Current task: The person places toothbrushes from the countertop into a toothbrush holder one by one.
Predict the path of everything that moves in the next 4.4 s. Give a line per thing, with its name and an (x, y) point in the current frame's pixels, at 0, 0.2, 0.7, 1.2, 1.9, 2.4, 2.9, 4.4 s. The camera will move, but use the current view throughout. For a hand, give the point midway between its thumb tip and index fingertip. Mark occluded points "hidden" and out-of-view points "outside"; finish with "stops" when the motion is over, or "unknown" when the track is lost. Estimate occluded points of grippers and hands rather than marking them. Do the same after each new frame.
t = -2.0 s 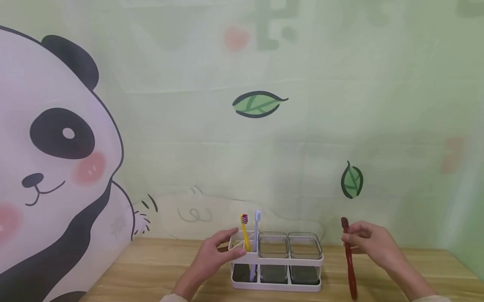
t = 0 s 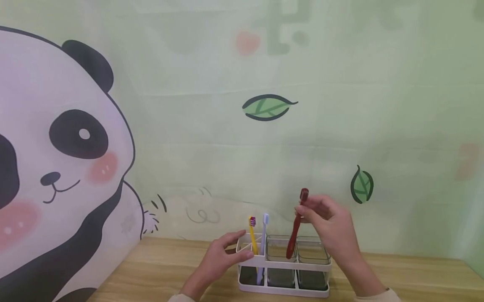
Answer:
dark red toothbrush: (296, 223) (286, 223) (271, 222) (264, 234) (262, 247) (262, 250) (262, 251) hidden
right hand: (292, 203) (284, 202) (269, 201) (260, 212) (258, 222) (258, 226) (258, 227) unknown

